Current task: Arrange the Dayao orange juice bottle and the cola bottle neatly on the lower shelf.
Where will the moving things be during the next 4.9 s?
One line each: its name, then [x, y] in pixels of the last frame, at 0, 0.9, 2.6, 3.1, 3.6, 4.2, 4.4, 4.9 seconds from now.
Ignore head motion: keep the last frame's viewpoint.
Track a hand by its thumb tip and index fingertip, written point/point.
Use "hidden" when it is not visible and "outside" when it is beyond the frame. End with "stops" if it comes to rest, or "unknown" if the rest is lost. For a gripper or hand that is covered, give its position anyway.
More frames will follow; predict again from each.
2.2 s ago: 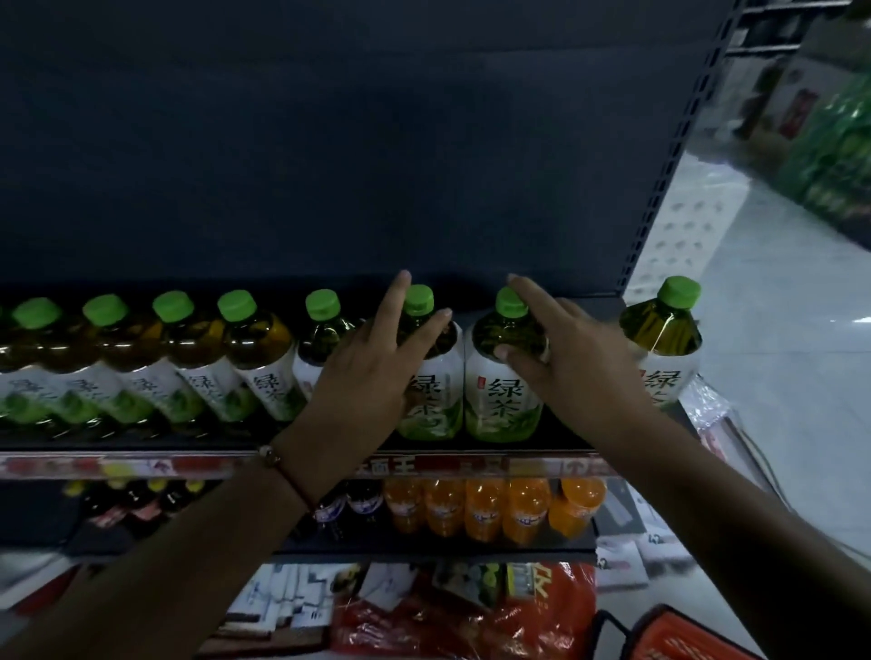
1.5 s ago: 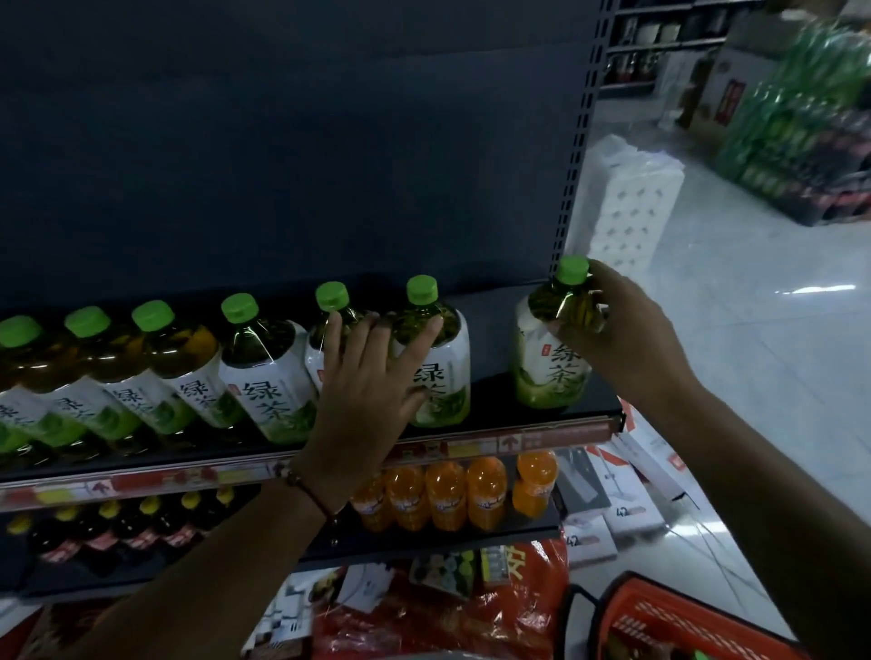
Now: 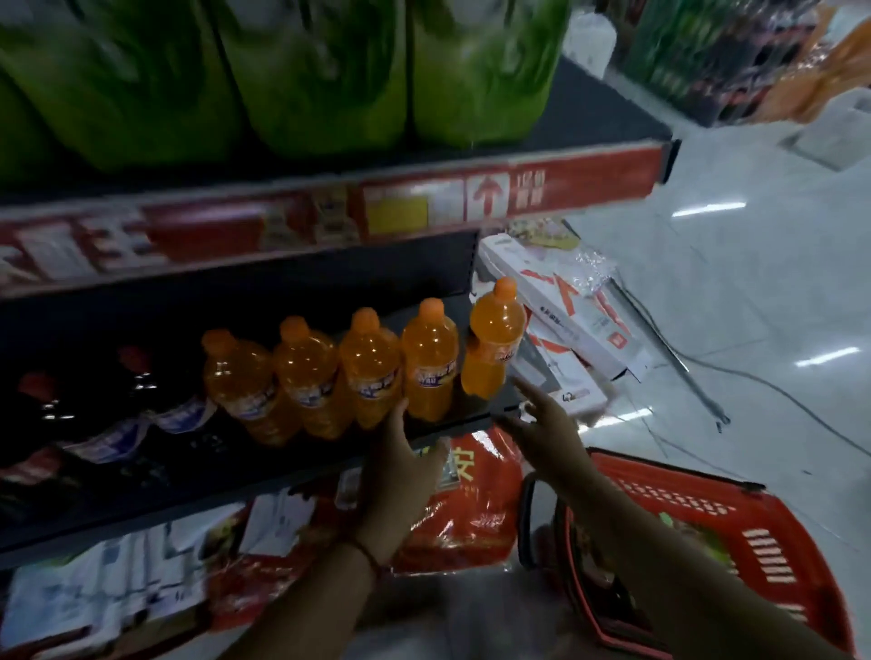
Dayao orange juice bottle: [430, 362] [437, 354] [440, 436] stops
Dayao orange juice bottle: [370, 370] [370, 370] [387, 367] [386, 365] [386, 365] [387, 366] [390, 385] [390, 385]
Dayao orange juice bottle: [310, 381] [310, 381] [327, 384] [326, 382] [326, 381] [329, 381] [331, 388] [331, 388]
left hand: [448, 435]/[406, 391] [458, 406]/[407, 377] [348, 388]/[307, 348] unknown
right hand: [494, 418]/[507, 373] [461, 393]/[495, 361] [358, 332]/[363, 286] [362, 338]/[371, 287] [367, 338]/[375, 285] [354, 343]/[370, 285] [291, 386]/[283, 324] [203, 363]/[201, 327]

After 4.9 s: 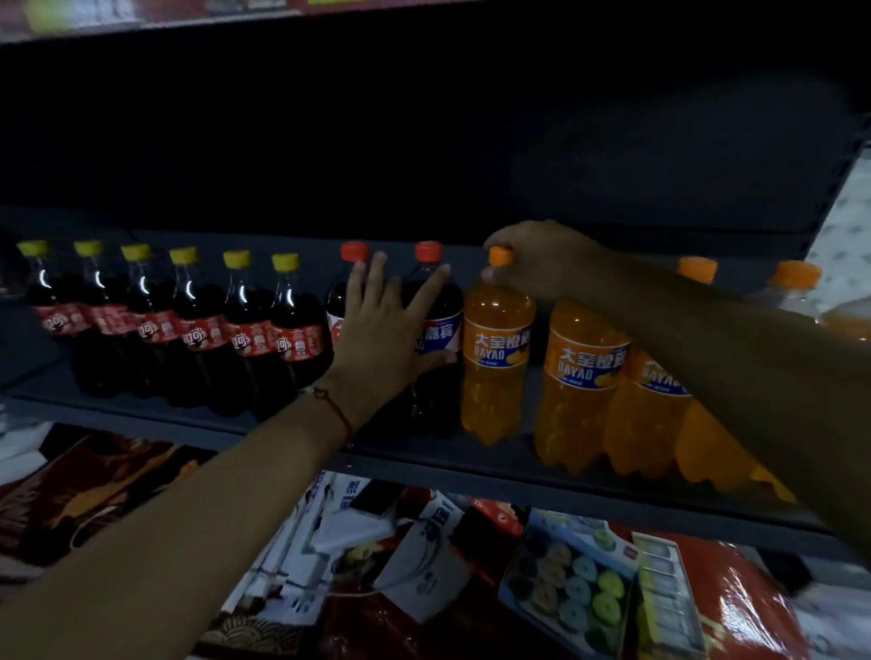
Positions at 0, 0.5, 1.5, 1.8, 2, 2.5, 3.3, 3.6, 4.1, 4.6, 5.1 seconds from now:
Dayao orange juice bottle: [497, 347] [505, 360] [496, 391] stops
red-capped Dayao cola bottle: [435, 337] [435, 337] [435, 351] [435, 350] [436, 350] [432, 358] stops
red-capped Dayao cola bottle: [346, 327] [346, 327] [371, 338] [375, 339] [381, 343] [375, 342] [386, 353] stops
yellow-capped cola bottle: [249, 337] [249, 337] [249, 337] [249, 337] [249, 337] [249, 337] [265, 339] [272, 339] [279, 345] [242, 341] [246, 341]
yellow-capped cola bottle: [203, 333] [203, 333] [203, 333] [203, 333] [203, 333] [203, 333] [203, 333] [203, 333] [203, 333] [195, 332] [223, 331]
left hand: [455, 354]/[434, 260] [455, 364]/[438, 269] [384, 409]/[326, 364] [383, 417]/[335, 371] [384, 424]/[343, 374] [383, 418]/[338, 370] [269, 405]/[254, 390] [280, 409]/[257, 405] [294, 417]/[267, 413] [207, 398]/[188, 364] [240, 394]/[215, 369]
right hand: [480, 271]/[484, 249] [491, 281]/[502, 261] [399, 278]/[415, 236] [406, 283]/[420, 237] [407, 284]/[418, 242] [407, 287]/[420, 229] [273, 283]/[284, 263] [268, 280]/[283, 252] [277, 282]/[289, 250] [238, 282]/[251, 236] [241, 283]/[236, 243]

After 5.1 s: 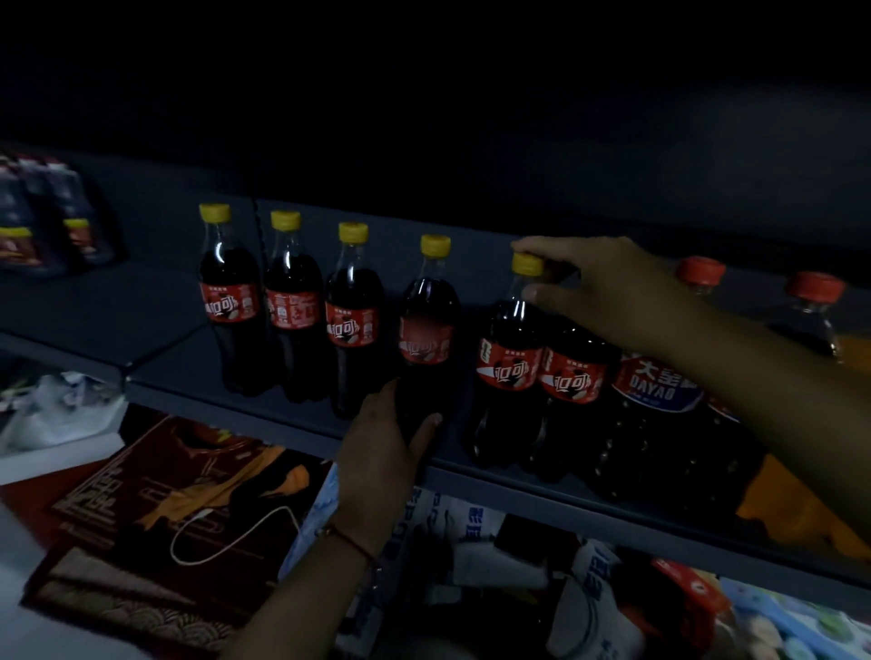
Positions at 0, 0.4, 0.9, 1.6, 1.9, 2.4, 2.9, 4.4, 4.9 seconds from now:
yellow-capped cola bottle: [426, 339] [450, 349] stops
yellow-capped cola bottle: [352, 325] [352, 325] [353, 326] [397, 336] [398, 333] [397, 332] [395, 333] [371, 334] [370, 338]
yellow-capped cola bottle: [294, 309] [294, 309] [294, 309] [294, 309] [293, 309] [307, 307] [331, 316] stops
yellow-capped cola bottle: [230, 301] [230, 301] [230, 301] [230, 301] [230, 301] [230, 301] [230, 301] [232, 304] [276, 310]
left hand: [437, 417]/[395, 380] [457, 425]/[415, 388] [372, 392]/[331, 352] [402, 403]/[372, 366] [338, 388]/[312, 358] [316, 385]/[285, 362] [351, 386]/[318, 371] [268, 370]/[248, 355] [305, 381]/[298, 361]
right hand: [524, 292]/[510, 238] [526, 292]/[514, 239] [453, 275]/[449, 211] [451, 268]/[443, 234] [423, 248]/[434, 221] [387, 255]/[379, 223] [391, 256]/[384, 216] [386, 274]/[380, 210] [386, 288]/[380, 206]

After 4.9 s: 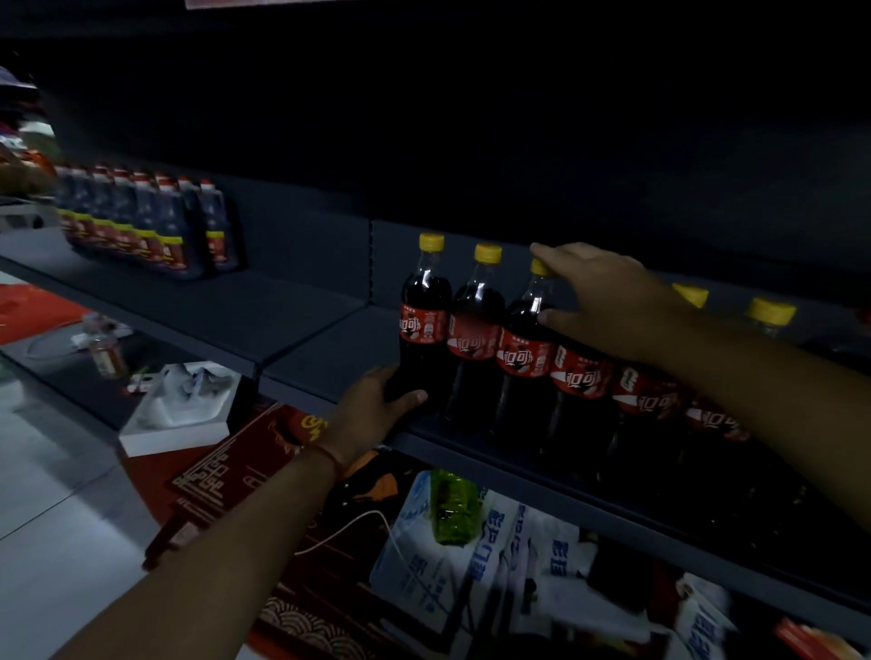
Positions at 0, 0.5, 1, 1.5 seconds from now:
yellow-capped cola bottle: [423, 324] [442, 331] stops
left hand: [428, 392]/[416, 372] [466, 323]/[448, 226] [476, 343]/[491, 241] [565, 378]/[587, 247]
right hand: [534, 310]/[532, 234] [531, 312]/[529, 235] [519, 331]/[527, 236] [657, 358]/[662, 280]

